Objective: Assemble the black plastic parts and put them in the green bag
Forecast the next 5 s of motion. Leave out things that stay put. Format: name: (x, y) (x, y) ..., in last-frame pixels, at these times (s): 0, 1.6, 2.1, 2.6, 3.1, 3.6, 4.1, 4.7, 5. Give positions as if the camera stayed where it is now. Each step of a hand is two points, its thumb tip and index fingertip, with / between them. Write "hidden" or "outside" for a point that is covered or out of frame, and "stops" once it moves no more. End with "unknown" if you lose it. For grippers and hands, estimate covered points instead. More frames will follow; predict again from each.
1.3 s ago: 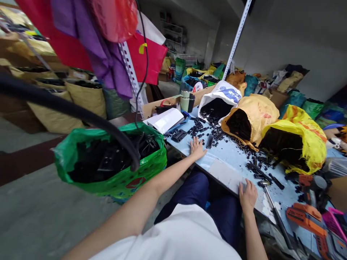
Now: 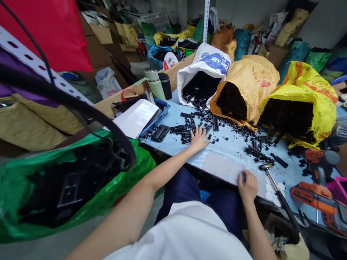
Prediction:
handful of black plastic parts: hidden (203, 95) (187, 112) (181, 122) stops
black slotted plastic link: hidden hidden hidden (206, 116) (217, 167) (217, 167) (216, 166) (220, 167) (216, 161)
black plastic channel housing: (215, 123) (215, 123) (215, 123) (215, 123) (215, 123) (216, 133) (215, 158) (227, 152) (226, 147)
left hand: (210, 140)/(205, 130) (211, 99)/(210, 95) (200, 112)/(198, 109) (210, 121)/(209, 117) (210, 170)/(217, 158) (202, 145)/(203, 135) (213, 168)/(217, 165) (219, 168)/(219, 165) (216, 162)/(217, 157)

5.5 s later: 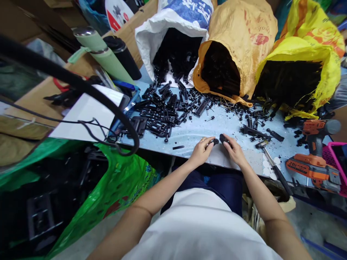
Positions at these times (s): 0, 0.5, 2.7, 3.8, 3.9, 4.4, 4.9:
black slotted plastic link: (213, 142) (213, 143) hidden hidden hidden (209, 151) (209, 151)
black plastic channel housing: (224, 141) (225, 148) (211, 149) (206, 149) (207, 148) (216, 147) (216, 147)
black forked plastic arm: hidden hidden (271, 128) (229, 156) (229, 156) (237, 155) (237, 155)
small metal pin: hidden hidden hidden hidden hidden (209, 114) (199, 137)
left hand: (213, 142)/(216, 137) (215, 143)/(219, 136) (218, 152)/(220, 146) (222, 162)/(217, 152) (223, 162)/(219, 152) (214, 119)/(217, 120) (200, 137)/(202, 136)
right hand: (222, 143)/(218, 135) (223, 142)/(221, 128) (264, 128)/(261, 131) (230, 158)/(233, 156) (232, 158)/(235, 156) (240, 125)/(240, 125) (242, 116)/(242, 119)

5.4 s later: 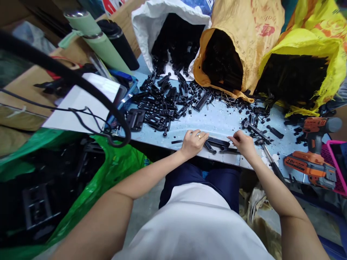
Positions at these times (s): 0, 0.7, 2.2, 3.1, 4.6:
black plastic channel housing: (218, 142) (217, 142) (233, 186) (220, 113) (220, 113)
black forked plastic arm: (231, 152) (233, 153) (247, 190) hidden hidden
black slotted plastic link: hidden hidden hidden (170, 92) (215, 138)
black plastic channel housing: hidden hidden hidden (231, 90) (221, 136)
right hand: (227, 135)/(234, 140) (228, 150)/(227, 142) (230, 155)/(224, 140) (222, 93)/(225, 86) (220, 141)/(220, 125)

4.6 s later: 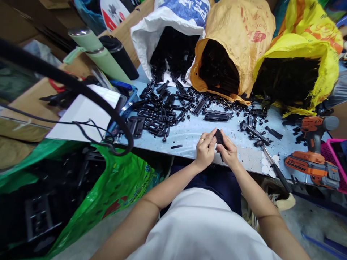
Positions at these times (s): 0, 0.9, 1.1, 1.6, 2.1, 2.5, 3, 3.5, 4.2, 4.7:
black slotted plastic link: (213, 141) (211, 157) hidden hidden hidden (210, 154) (210, 154) (211, 153) (210, 154) hidden
black plastic channel housing: (220, 139) (218, 147) (213, 148) (212, 149) (210, 150) (217, 148) (217, 148) (219, 147) (219, 148) (224, 151)
black forked plastic arm: (256, 134) (247, 131) (229, 159) (227, 159) (229, 156) (236, 157) (239, 157) (239, 157) (239, 157) (233, 155)
small metal pin: hidden hidden hidden hidden hidden hidden (206, 117) (209, 140) (207, 143) hidden
small metal pin: hidden hidden hidden hidden hidden hidden hidden (260, 123) (237, 146) (232, 149)
left hand: (214, 138)/(217, 128) (213, 145)/(217, 142) (218, 152)/(222, 145) (225, 167)/(222, 150) (226, 162)/(220, 152) (217, 104)/(220, 104) (207, 118)/(204, 121) (209, 141)/(203, 142) (205, 145)/(209, 141) (222, 156)/(223, 146)
right hand: (218, 144)/(218, 128) (250, 135)/(251, 133) (231, 159)/(234, 157) (229, 163)/(232, 160) (231, 157)/(233, 155) (235, 159)/(236, 155) (245, 118)/(243, 118) (259, 125)/(260, 124) (242, 146)/(242, 146) (233, 151)/(229, 150)

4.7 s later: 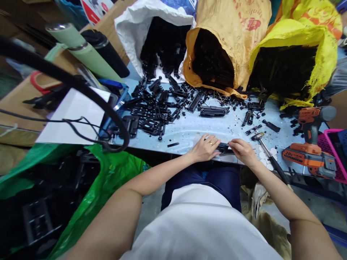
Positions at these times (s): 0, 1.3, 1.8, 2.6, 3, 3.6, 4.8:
black plastic channel housing: (221, 147) (237, 198) (221, 135) (209, 117) stops
black forked plastic arm: (230, 151) (246, 210) hidden hidden hidden hidden hidden
black slotted plastic link: hidden hidden hidden (156, 93) (190, 103) (213, 142) hidden
black plastic channel housing: hidden hidden hidden (216, 84) (221, 145) (224, 133) (220, 146)
left hand: (219, 152)/(220, 142) (220, 180)/(220, 176) (229, 148)/(228, 132) (168, 98)/(161, 97) (184, 118)/(188, 118) (208, 143)/(210, 141) (213, 142)/(219, 131)
right hand: (230, 146)/(226, 146) (251, 195)/(243, 184) (225, 107)/(221, 103) (213, 90)/(219, 89) (226, 142)/(223, 137) (221, 132)/(224, 125) (231, 125)/(229, 119)

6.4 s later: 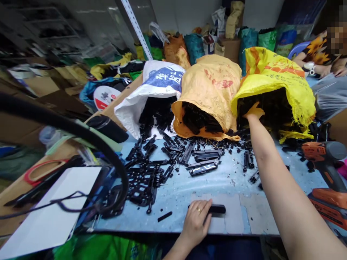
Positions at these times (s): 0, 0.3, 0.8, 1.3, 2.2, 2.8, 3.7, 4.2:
black plastic channel housing: (211, 209) (211, 211) (213, 212) (199, 221) (206, 214) (205, 216) (213, 209) (213, 209)
black forked plastic arm: hidden hidden (275, 134) (238, 205) (229, 219) (228, 217) (242, 215) (242, 215)
left hand: (206, 213)/(213, 200) (207, 213)/(213, 201) (212, 213)/(215, 202) (231, 210)/(232, 206) (228, 238)/(222, 204) (226, 231)/(219, 210) (205, 151)/(205, 149) (193, 204)/(193, 203)
right hand: (242, 118)/(259, 104) (247, 126)/(262, 113) (270, 147)/(272, 144) (243, 222)/(237, 216) (235, 230)/(241, 221) (235, 225)/(238, 215) (239, 154)/(234, 153) (234, 203)/(232, 202)

